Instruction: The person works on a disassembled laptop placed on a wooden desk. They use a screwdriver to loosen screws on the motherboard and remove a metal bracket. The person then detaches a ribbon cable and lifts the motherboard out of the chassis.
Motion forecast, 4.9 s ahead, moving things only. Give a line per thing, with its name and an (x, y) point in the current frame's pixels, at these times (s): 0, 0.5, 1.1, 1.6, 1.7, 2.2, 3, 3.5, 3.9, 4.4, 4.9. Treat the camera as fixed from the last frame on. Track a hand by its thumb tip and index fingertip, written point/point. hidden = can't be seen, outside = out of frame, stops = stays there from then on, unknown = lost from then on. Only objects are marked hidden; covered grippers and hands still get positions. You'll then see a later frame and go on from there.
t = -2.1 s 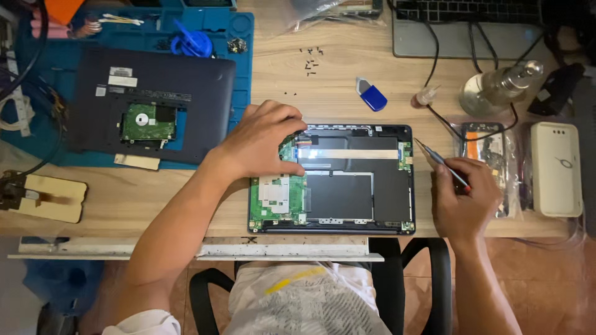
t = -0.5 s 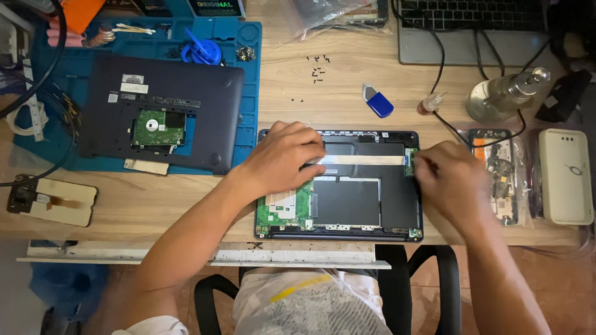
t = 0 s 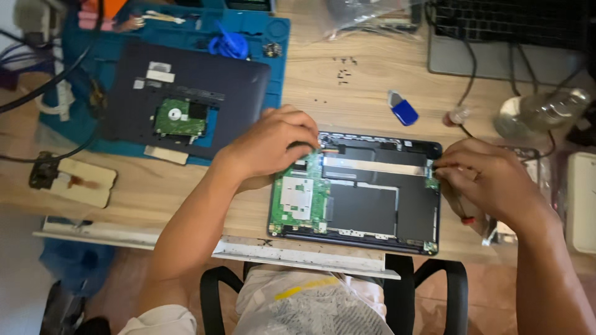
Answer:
left hand: (311, 150)/(318, 153) (315, 163)/(309, 166) (345, 191)/(352, 174) (348, 186)/(353, 178) (348, 186)/(353, 177) (346, 186)/(352, 177) (344, 184)/(350, 173) (342, 180)/(347, 170) (339, 175)/(345, 166) (343, 174)/(349, 163) (331, 158)/(335, 141)
right hand: (450, 168)/(438, 170) (430, 171)/(429, 166) (442, 175)/(436, 176) (444, 165)/(440, 178) (447, 164)/(427, 176) (429, 169)/(429, 172) (417, 182)/(416, 166) (412, 185)/(414, 168) (400, 187)/(396, 165) (397, 178)/(394, 164) (404, 177)/(398, 154)

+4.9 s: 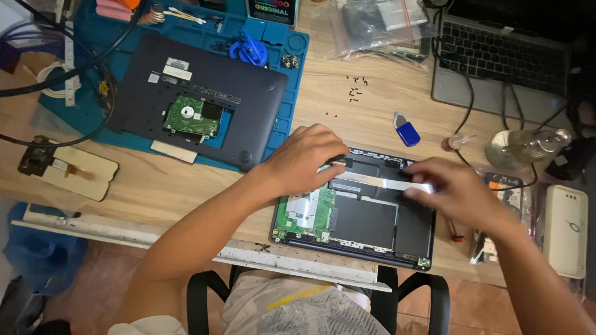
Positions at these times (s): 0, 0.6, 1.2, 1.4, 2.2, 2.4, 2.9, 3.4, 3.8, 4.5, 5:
white ribbon cable with blue ends: (382, 182) (408, 184) (412, 183) (399, 186) (357, 179) (366, 180) (360, 179) (414, 189) (343, 175) (371, 181) (375, 180)
left hand: (343, 170)/(348, 155) (391, 236)/(414, 200) (394, 228)/(404, 193) (380, 195)/(391, 183) (326, 170)/(326, 172) (347, 166)/(338, 168) (331, 165)/(328, 170) (313, 163)/(307, 156) (312, 169)/(309, 163) (319, 181)/(320, 171) (325, 191)/(324, 175)
right hand: (409, 195)/(403, 173) (456, 197)/(461, 171) (441, 206)/(431, 196) (453, 208)/(445, 205) (373, 176)/(370, 173) (377, 177)/(374, 175) (370, 180)/(369, 177) (341, 189)/(342, 163) (344, 184)/(349, 171) (352, 184)/(353, 172) (357, 182)/(358, 169)

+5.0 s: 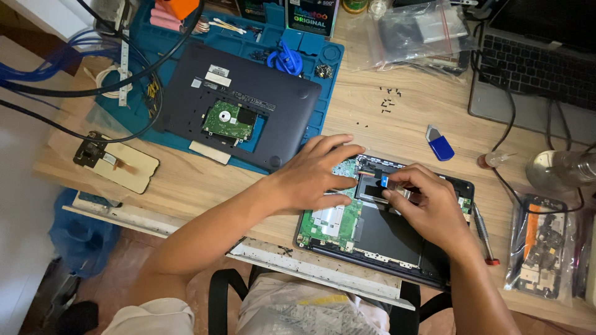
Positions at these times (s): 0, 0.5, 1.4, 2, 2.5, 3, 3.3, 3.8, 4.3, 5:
left hand: (353, 201)/(353, 184) (351, 201)/(356, 174) (349, 198)/(353, 170) (352, 205)/(361, 174) (395, 177)/(389, 172) (381, 170)/(377, 168) (376, 170)/(377, 167) (358, 155)/(366, 157) (363, 160)/(368, 159) (366, 163)/(369, 157)
right hand: (387, 194)/(388, 181) (394, 210)/(392, 175) (403, 210)/(403, 179) (460, 244)/(467, 234) (417, 258)/(449, 245) (440, 179)/(435, 170) (437, 176)/(430, 172) (434, 182)/(433, 174) (430, 176)/(434, 173) (427, 172)/(429, 171)

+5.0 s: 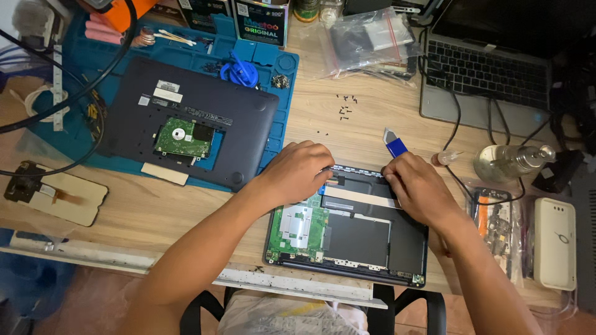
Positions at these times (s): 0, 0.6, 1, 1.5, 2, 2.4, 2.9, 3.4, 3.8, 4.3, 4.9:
right hand: (388, 176)/(389, 176) (385, 175)/(387, 175) (382, 173)/(385, 174) (376, 180)/(377, 178) (385, 181)/(378, 173) (380, 175)/(374, 171) (369, 178)/(371, 176) (365, 170)/(367, 170) (360, 172)/(362, 173) (361, 170)/(365, 170) (349, 173)/(354, 172)

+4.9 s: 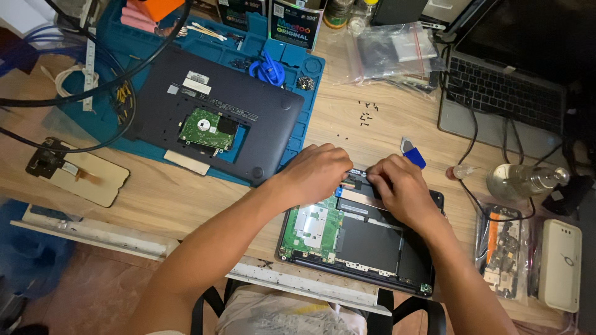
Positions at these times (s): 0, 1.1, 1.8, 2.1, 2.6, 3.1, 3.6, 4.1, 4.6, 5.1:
left hand: (343, 174)/(346, 172) (340, 173)/(344, 170) (342, 172)/(342, 174) (343, 172)/(342, 174) (340, 173)/(345, 168) (332, 162)/(336, 168) (332, 161)/(335, 170) (332, 161)/(332, 173) (330, 164)/(342, 168) (334, 167)/(343, 169)
right hand: (368, 178)/(373, 177) (361, 171)/(364, 170) (358, 169)/(362, 170) (357, 174)/(359, 173) (354, 171)/(354, 170) (389, 185)/(387, 173) (397, 228)/(404, 184) (401, 229)/(398, 184) (402, 230)/(398, 183) (400, 235)/(397, 177)

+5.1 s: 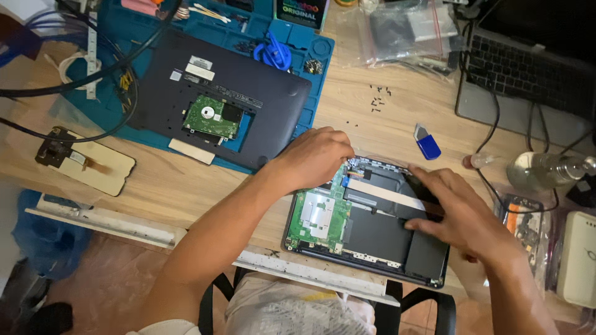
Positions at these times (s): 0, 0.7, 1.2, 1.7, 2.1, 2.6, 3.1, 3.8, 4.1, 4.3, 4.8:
white ribbon cable with blue ends: (393, 196) (394, 202) (394, 199) (394, 198) (394, 200) (395, 200) (404, 198) (405, 186) (409, 139) (298, 95) (212, 71)
black L-shaped laptop battery: (405, 210) (401, 215) (394, 210) (393, 208) (393, 209) (397, 208) (406, 204) (392, 212) (337, 181) (213, 129) (217, 96)
left hand: (343, 156)/(352, 158) (343, 158)/(353, 161) (344, 158)/(353, 162) (342, 158)/(354, 161) (344, 158)/(350, 164) (346, 168)/(354, 164) (347, 162)/(358, 159) (361, 155)/(360, 136) (350, 138)/(352, 128) (354, 140)/(341, 163) (354, 145)/(349, 144)
right hand: (410, 226)/(409, 166) (392, 230)/(411, 179) (396, 224)/(404, 173) (397, 223)/(405, 171) (397, 225)/(405, 174) (396, 226)/(405, 174) (398, 220)/(415, 170) (407, 212)/(424, 158) (409, 179)/(435, 116) (300, 130)/(318, 64) (215, 97)/(229, 55)

